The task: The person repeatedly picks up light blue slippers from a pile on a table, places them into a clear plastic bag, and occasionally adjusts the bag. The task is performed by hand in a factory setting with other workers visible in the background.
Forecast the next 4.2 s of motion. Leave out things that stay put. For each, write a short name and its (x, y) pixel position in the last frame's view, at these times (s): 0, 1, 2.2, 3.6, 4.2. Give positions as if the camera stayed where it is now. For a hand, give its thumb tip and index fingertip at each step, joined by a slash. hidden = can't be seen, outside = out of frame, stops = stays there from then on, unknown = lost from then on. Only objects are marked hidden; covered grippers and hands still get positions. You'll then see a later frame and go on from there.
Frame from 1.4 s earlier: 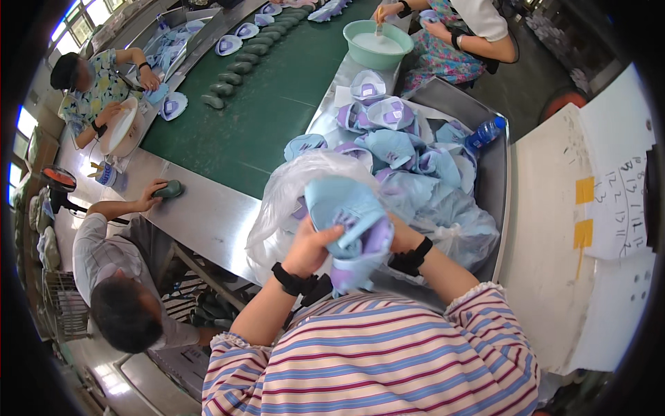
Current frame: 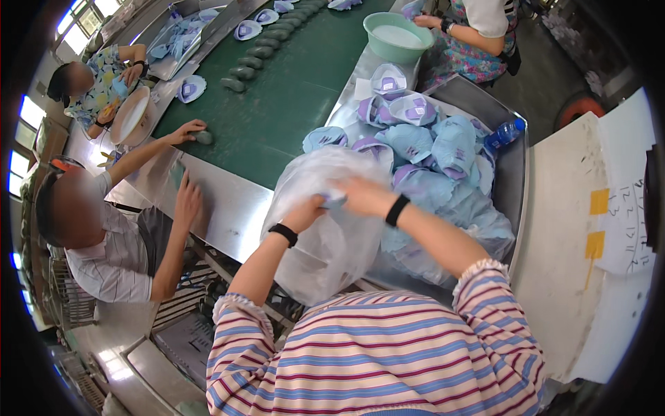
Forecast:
crumpled clear plastic bags: (322, 229) (329, 236) (437, 300) outside outside
stack of light blue slipper uppers: (332, 200) (177, 86) hidden hidden hidden
left hand: (325, 214)/(325, 203) (186, 99)/(189, 101) (449, 292)/(465, 278) outside outside
right hand: (344, 205)/(330, 185) (398, 294)/(397, 284) (502, 341)/(510, 334) outside outside

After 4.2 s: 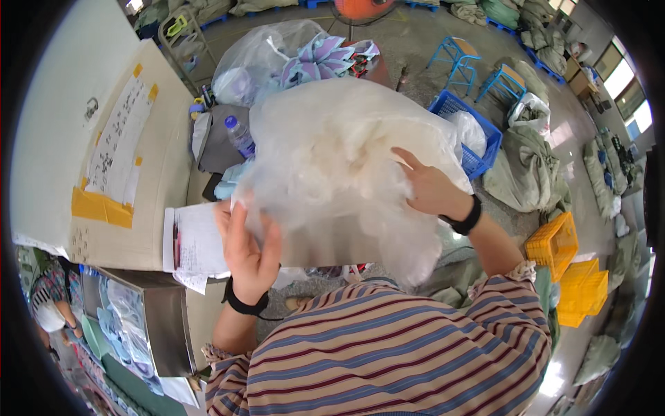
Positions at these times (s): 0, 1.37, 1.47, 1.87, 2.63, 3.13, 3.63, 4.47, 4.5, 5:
crumpled clear plastic bags: (407, 241) (472, 228) (508, 239) (505, 272) (468, 320) (435, 319) (464, 320) (432, 270) (433, 269) (440, 319)
large translucent plastic bag: (348, 151) (332, 140) (336, 141) (358, 157) (347, 178) (348, 200) (357, 169) (343, 157) (324, 137) (310, 182)
left hand: (265, 227)/(241, 192) (343, 166)/(344, 130) (361, 166)/(365, 137) (340, 91)/(338, 83) (324, 210)/(325, 188) (381, 300)/(390, 282) (339, 179)/(340, 165) (334, 120)/(318, 118) (330, 117)/(316, 115) (404, 324)/(410, 317)
right hand: (409, 197)/(391, 160) (496, 203)/(498, 186) (532, 202)/(542, 194) (495, 289)/(488, 275) (484, 323)/(478, 312) (408, 313)/(405, 255) (483, 340)/(478, 321) (406, 236)/(411, 216) (406, 229)/(411, 209) (442, 331)/(442, 310)

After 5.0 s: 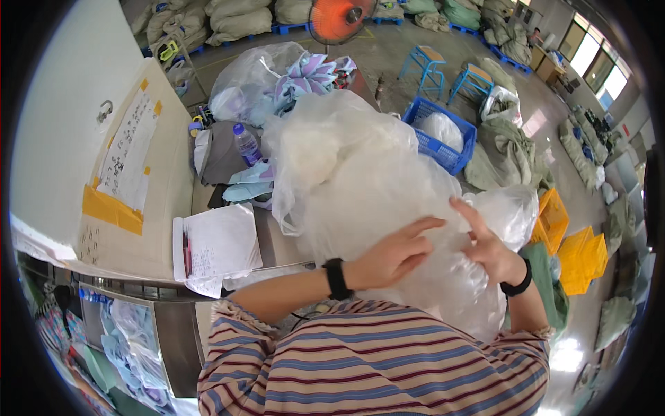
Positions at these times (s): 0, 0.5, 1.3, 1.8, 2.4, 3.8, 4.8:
crumpled clear plastic bags: (457, 260) (467, 288) (491, 290) (459, 251) (469, 285) (453, 256) (496, 311)
large translucent plastic bag: (332, 151) (350, 151) (351, 144) (338, 149) (343, 167) (352, 149) (350, 162)
left hand: (428, 263)/(432, 257) (315, 163)/(317, 161) (366, 162)/(358, 156) (360, 230)/(372, 227) (478, 280)/(488, 264) (330, 176)/(333, 180) (368, 207)/(370, 191)
right hand: (461, 271)/(457, 250) (473, 313)/(456, 281) (474, 309)/(462, 298) (436, 267)/(412, 223) (457, 301)/(449, 265) (429, 229)/(425, 174) (508, 331)/(508, 301)

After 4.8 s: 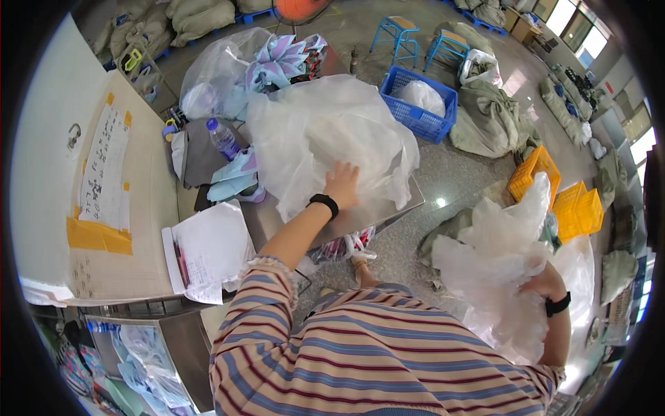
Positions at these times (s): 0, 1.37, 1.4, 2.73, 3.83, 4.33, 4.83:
crumpled clear plastic bags: (504, 276) (489, 264) (491, 261) (459, 167) (428, 184) (369, 151) hidden
large translucent plastic bag: (332, 140) (357, 151) (351, 143) (328, 70) (333, 110) (330, 104) (341, 102)
left hand: (357, 184)/(357, 167) (385, 185)/(387, 184) (366, 176)/(365, 171) (299, 76)/(284, 53) (369, 221)/(370, 194) (299, 188)/(294, 179) (437, 175)/(438, 160)
right hand: (518, 295)/(514, 264) (486, 275)/(490, 244) (486, 268)/(489, 237) (491, 194)/(482, 164) (399, 114)/(397, 113) (393, 108)/(394, 106) (340, 89)/(343, 86)

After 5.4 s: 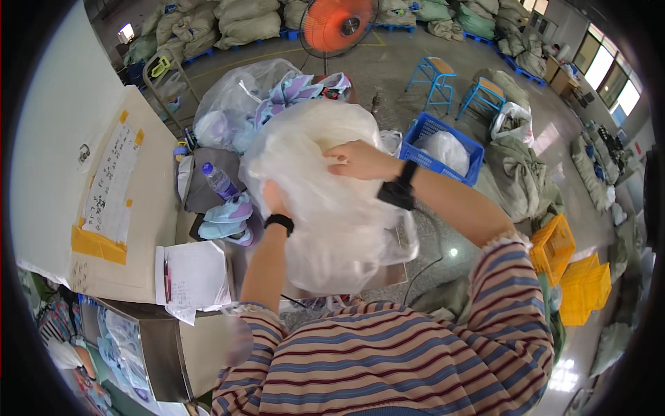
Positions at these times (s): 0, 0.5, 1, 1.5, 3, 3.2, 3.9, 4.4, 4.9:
large translucent plastic bag: (324, 192) (338, 163) (332, 160) (322, 179) hidden hidden hidden hidden hidden
clear bag full of blue slipper uppers: (125, 345) (125, 345) (125, 345) (125, 345) (125, 345) (135, 355) (147, 377) (131, 355) (157, 391)
left hand: (284, 180)/(281, 175) (313, 200)/(315, 186) (315, 277)/(329, 252) (272, 237)/(273, 222) unknown
right hand: (336, 167)/(331, 148) (329, 196)/(327, 191) (307, 182)/(308, 177) (406, 201)/(402, 161) (129, 365)/(119, 363) (123, 347)/(114, 347) (127, 387)/(127, 389) (111, 363)/(110, 361) (124, 395)/(128, 394)

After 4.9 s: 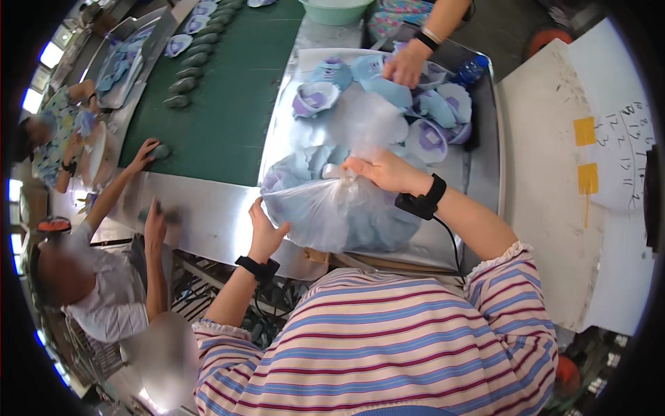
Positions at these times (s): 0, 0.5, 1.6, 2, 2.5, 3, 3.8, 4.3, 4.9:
clear bag full of blue slipper uppers: (341, 200) (352, 197) (353, 181) (349, 194) (330, 189) (347, 180) (338, 191) (330, 184) (328, 181)
left hand: (290, 218)/(270, 196) (338, 169)/(339, 168) (269, 175)/(265, 183) (294, 189)/(285, 192) (194, 181)/(197, 174) (330, 194)/(342, 163) (231, 225)/(238, 212) (186, 156)/(188, 149) (337, 227)/(339, 211)
right hand: (352, 169)/(345, 166) (388, 160)/(378, 174) (432, 121)/(432, 117) (381, 150)/(379, 145) (364, 169)/(360, 159) (446, 122)/(446, 124) (381, 193)/(359, 179) (359, 203)/(340, 194) (362, 212)/(347, 196)

